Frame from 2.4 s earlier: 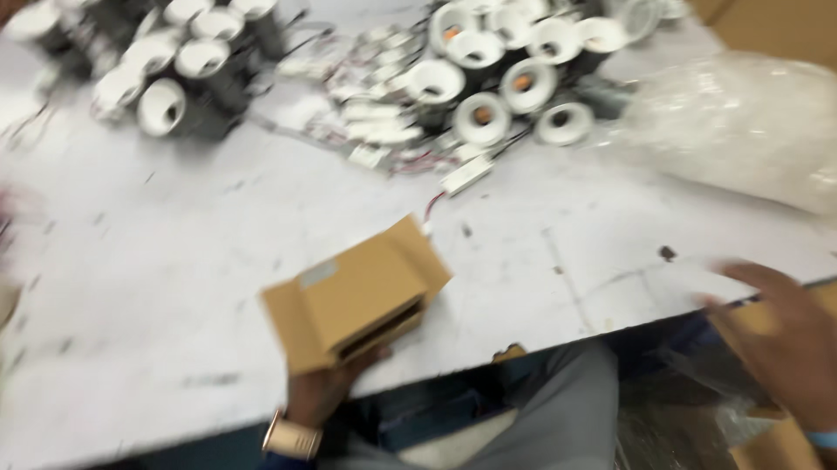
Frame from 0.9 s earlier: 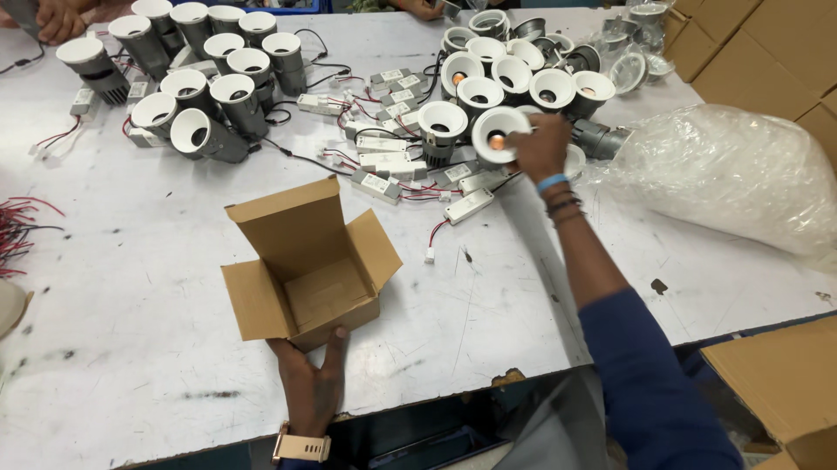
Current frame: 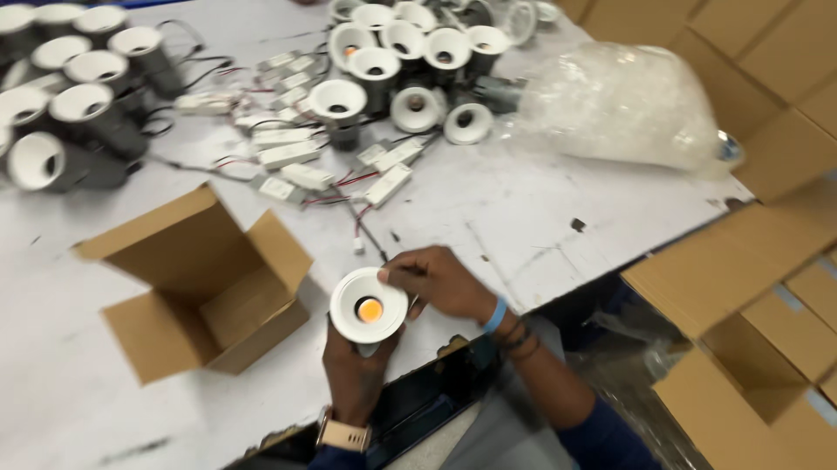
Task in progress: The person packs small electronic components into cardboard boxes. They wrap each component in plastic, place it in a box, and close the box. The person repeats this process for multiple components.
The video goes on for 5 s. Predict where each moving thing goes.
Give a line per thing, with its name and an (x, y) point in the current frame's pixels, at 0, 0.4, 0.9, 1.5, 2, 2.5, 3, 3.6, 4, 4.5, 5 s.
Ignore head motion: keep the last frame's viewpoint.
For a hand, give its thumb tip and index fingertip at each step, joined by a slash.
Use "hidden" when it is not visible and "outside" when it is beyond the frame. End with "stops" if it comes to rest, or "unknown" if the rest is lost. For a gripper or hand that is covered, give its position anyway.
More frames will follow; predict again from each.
white and grey downlight with wired driver: (369, 307) (370, 303) (366, 309) (366, 309) (366, 309) (366, 309) (354, 325) (352, 331) (343, 357) (152, 94) hidden
clear plastic bag: hidden (520, 97) (545, 174) (433, 431) outside (397, 292) (372, 322) (386, 319) (451, 270) (275, 41) hidden
left hand: (401, 325)/(360, 295) (400, 325)/(355, 297) (390, 355)/(306, 315) (371, 403)/(375, 399) (342, 386)/(358, 392) (321, 304)/(332, 303) (323, 356)/(306, 330) (384, 389)/(379, 359) (381, 427)/(304, 413) (343, 383)/(232, 358) (369, 256)/(313, 228)
right hand: (394, 272)/(390, 271) (510, 120)/(510, 116) (581, 149)/(581, 143) (462, 348)/(456, 364) (448, 460)/(439, 441) (385, 260)/(387, 255) (424, 312)/(406, 274) (394, 341)/(387, 277) (465, 332)/(374, 216) (408, 135)/(322, 71) (510, 159)/(460, 110)

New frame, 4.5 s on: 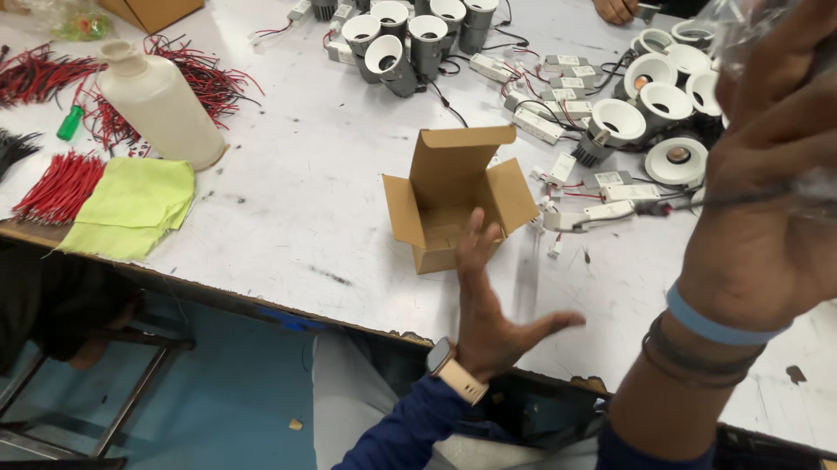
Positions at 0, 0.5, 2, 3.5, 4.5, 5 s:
white and grey downlight with wired driver: (791, 52) hidden (697, 249) (435, 252) (468, 268) (468, 268)
clear plastic bag: (791, 52) hidden (683, 276) (443, 258) (468, 270) (468, 270)
left hand: (563, 326)/(495, 255) (633, 249)/(607, 202) (500, 279)/(497, 249) (419, 294)/(404, 285) (464, 243)/(465, 192) (455, 233)/(462, 228)
right hand: outside/(788, 88) outside (670, 290)/(701, 207) (457, 279)/(419, 222) (498, 232)/(498, 215) (483, 242)/(479, 236)

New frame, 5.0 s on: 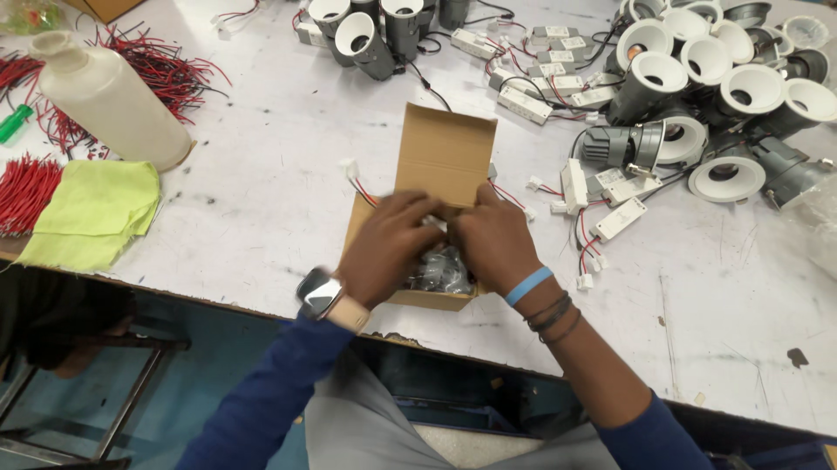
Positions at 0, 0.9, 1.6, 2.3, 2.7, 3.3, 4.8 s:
small brown cardboard box: (434, 235) (434, 235) (434, 235) (439, 245) (440, 257) (448, 254) (474, 260)
small white label sticker: hidden hidden hidden hidden hidden (414, 225) (444, 221)
left hand: (425, 230)/(431, 225) (394, 219)/(389, 206) (343, 201)/(364, 185) (436, 225)/(435, 200) (430, 238)/(408, 202) (444, 317)/(446, 287) (457, 288)/(423, 222)
right hand: (459, 236)/(456, 230) (418, 243)/(402, 230) (503, 240)/(516, 214) (474, 256)/(487, 217) (455, 292)/(454, 260) (493, 285)/(505, 269) (441, 230)/(427, 218)

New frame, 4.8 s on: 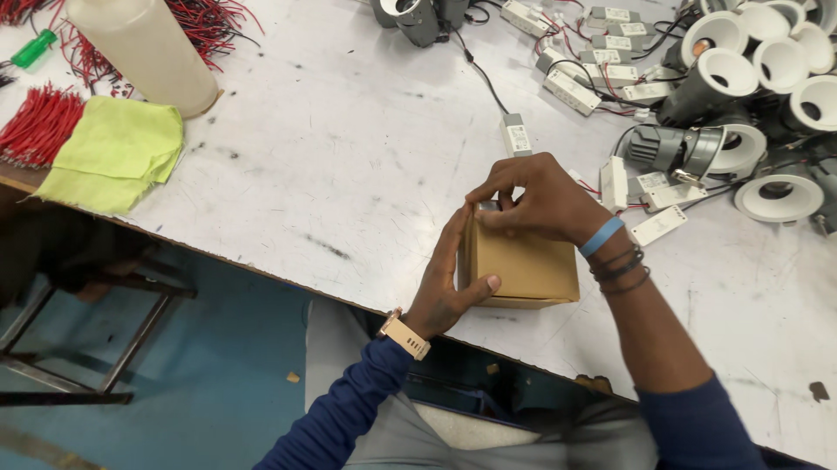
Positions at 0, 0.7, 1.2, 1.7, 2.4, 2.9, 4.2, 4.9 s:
small brown cardboard box: (521, 255) (519, 250) (514, 251) (508, 253) (516, 253) (519, 258) (536, 290) outside
small white label sticker: (488, 206) (489, 206) (493, 210) (486, 214) hidden hidden (730, 274) (730, 274)
left hand: (494, 280)/(463, 204) (496, 278)/(465, 203) (501, 280)/(468, 204) (498, 278)/(468, 204) (501, 279)/(472, 205) (506, 282)/(475, 207) (513, 358)/(528, 263) (477, 317)/(480, 287)
right hand: (484, 216)/(470, 201) (487, 212)/(477, 194) (492, 225)/(494, 212) (501, 218)/(506, 208) (504, 208)/(514, 207) (541, 197)/(541, 194) (659, 373)/(712, 305) outside

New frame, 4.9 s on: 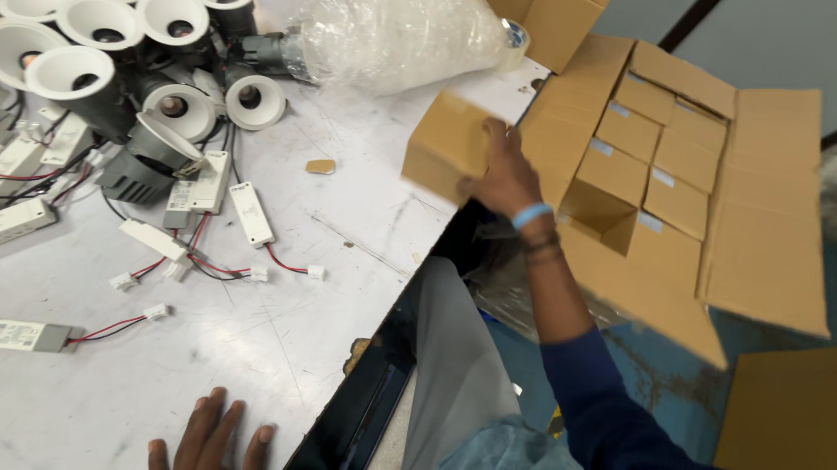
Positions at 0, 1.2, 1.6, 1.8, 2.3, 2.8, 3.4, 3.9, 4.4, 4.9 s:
small brown cardboard box: (454, 148) (471, 123) stops
small brown cardboard box: (664, 255) (689, 263) hidden hidden hidden outside outside (158, 424) (123, 441) (103, 423)
left hand: (263, 432)/(234, 413) (266, 418)/(244, 391) (246, 439)/(220, 417) (241, 447)/(219, 424) (231, 467)/(203, 442) outside outside (196, 371)/(149, 346) outside (51, 469)/outside
right hand: (466, 188)/(487, 126) (631, 250)/(697, 250) unknown

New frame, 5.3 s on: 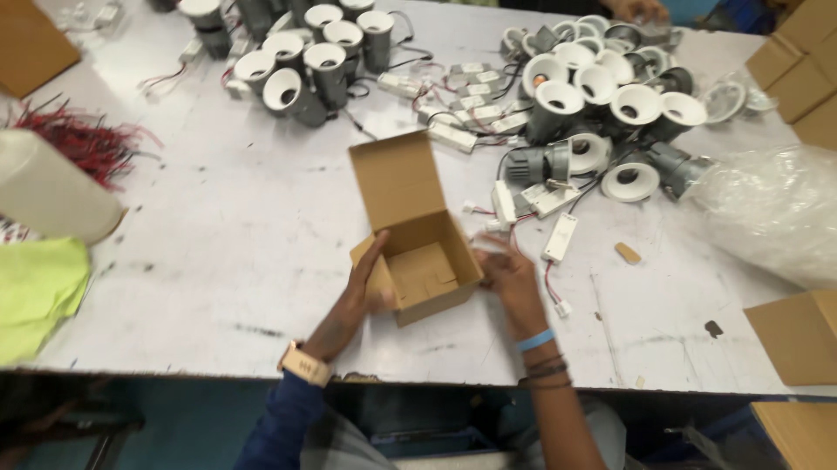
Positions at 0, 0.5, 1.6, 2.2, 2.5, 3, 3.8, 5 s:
small brown cardboard box: (418, 255) (410, 248) (372, 215) stops
white and grey downlight with wired driver: (539, 163) (539, 163) (539, 163) (539, 157) (515, 239) (498, 328) (488, 292) (587, 307)
clear plastic bag: hidden hidden (492, 388) (337, 410) (352, 411) (409, 430) (505, 442) (564, 317)
left hand: (396, 295)/(376, 230) (421, 324)/(344, 235) (469, 340)/(457, 320) (314, 402)/(318, 386) (335, 397)/(341, 381) (387, 386)/(399, 368) (459, 349)/(457, 345) (448, 322)/(456, 299)
right hand: (479, 249)/(475, 230) (606, 185)/(613, 177) (510, 315)/(538, 332) (543, 148)/(554, 147) (524, 268)/(512, 255) (503, 362)/(501, 345) (578, 354)/(564, 365) (524, 306)/(540, 281)

